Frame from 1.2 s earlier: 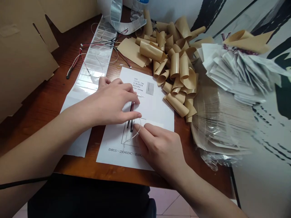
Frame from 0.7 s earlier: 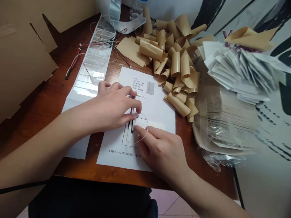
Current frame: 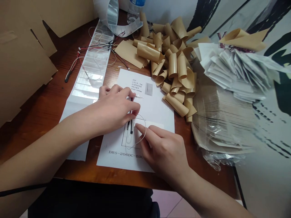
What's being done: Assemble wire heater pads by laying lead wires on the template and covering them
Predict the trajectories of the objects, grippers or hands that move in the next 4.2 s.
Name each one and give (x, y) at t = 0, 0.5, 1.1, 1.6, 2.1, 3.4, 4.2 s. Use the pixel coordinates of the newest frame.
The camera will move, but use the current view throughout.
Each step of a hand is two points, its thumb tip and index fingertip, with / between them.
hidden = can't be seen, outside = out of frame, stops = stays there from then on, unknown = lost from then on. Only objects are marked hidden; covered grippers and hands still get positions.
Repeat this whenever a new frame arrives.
right hand: (143, 132)/(137, 130) (142, 134)/(134, 129) (141, 135)/(132, 132) (142, 133)/(134, 133) (139, 132)/(135, 134) (135, 130)/(138, 134) (135, 129)/(139, 136)

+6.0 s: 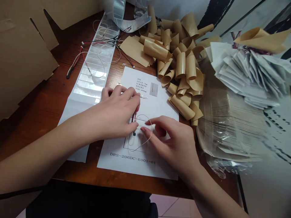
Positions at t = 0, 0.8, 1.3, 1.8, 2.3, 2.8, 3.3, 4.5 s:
left hand: (136, 120)/(133, 113) (135, 131)/(133, 115) (134, 132)/(133, 115) (138, 120)/(135, 112) (139, 116)/(136, 109) (138, 118)/(136, 110) (137, 119)/(136, 111) (137, 119)/(136, 108)
right hand: (145, 127)/(145, 127) (151, 120)/(145, 120) (150, 123)/(141, 120) (149, 123)/(143, 125) (152, 130)/(142, 131) (154, 130)/(142, 130) (152, 129)/(142, 131) (156, 128)/(147, 131)

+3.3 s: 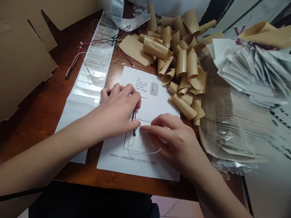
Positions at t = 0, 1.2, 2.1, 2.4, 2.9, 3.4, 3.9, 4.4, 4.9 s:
left hand: (137, 119)/(135, 111) (137, 120)/(136, 108) (142, 121)/(137, 109) (141, 121)/(137, 107) (143, 120)/(139, 107) (144, 121)/(141, 100) stops
right hand: (152, 130)/(142, 132) (157, 128)/(147, 131) (156, 128)/(147, 133) (157, 127)/(149, 133) (156, 128)/(147, 133) (158, 131)/(155, 134) (149, 149)/(142, 146) (146, 149)/(140, 148) (147, 151)/(142, 146)

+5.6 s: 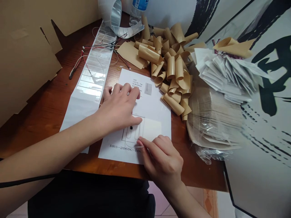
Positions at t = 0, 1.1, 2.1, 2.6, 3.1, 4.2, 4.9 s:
white heating wire with red and black leads: (131, 128) (132, 129) (133, 107) (133, 124) (132, 127) (132, 130) (132, 130)
left hand: (139, 116)/(136, 100) (142, 116)/(138, 101) (128, 141)/(131, 146) (131, 121)/(129, 120) (128, 129)/(126, 129) (125, 131)/(126, 132) (127, 132)/(125, 131)
right hand: (143, 142)/(138, 140) (139, 142)/(136, 141) (147, 131)/(145, 131) (134, 147)/(142, 140) (137, 143)/(138, 149) (140, 131)/(135, 135) (137, 131)/(132, 135)

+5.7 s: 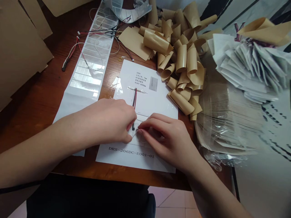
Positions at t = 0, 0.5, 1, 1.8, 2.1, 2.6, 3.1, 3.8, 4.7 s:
white heating wire with red and black leads: (133, 127) (134, 128) (133, 127) (133, 128) (136, 129) (136, 97) stops
left hand: (127, 133)/(122, 131) (128, 135)/(125, 130) (130, 123)/(126, 123) (130, 124)/(128, 126) (132, 126)/(130, 127) (132, 126)/(127, 127) (134, 127)/(127, 128) (130, 124)/(125, 127) (131, 123)/(138, 117)

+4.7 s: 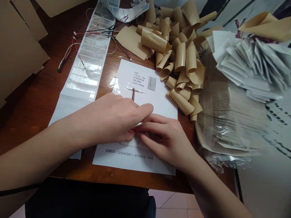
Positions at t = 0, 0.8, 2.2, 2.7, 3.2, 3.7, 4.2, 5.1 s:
white heating wire with red and black leads: (133, 96) (133, 97) (136, 130) (133, 127) (130, 122) (130, 124) (130, 123) (130, 130)
left hand: (129, 124)/(136, 118) (131, 123)/(141, 121) (128, 124)/(139, 116) (129, 123)/(138, 114) (129, 120)/(133, 111) (128, 120)/(131, 116) (127, 122)/(127, 119) (129, 124)/(125, 121)
right hand: (142, 132)/(134, 136) (142, 130)/(136, 138) (146, 125)/(143, 128) (172, 102)/(173, 104) (136, 129)/(136, 133) (135, 131)/(134, 136) (138, 134)/(135, 140) (142, 138)/(142, 137)

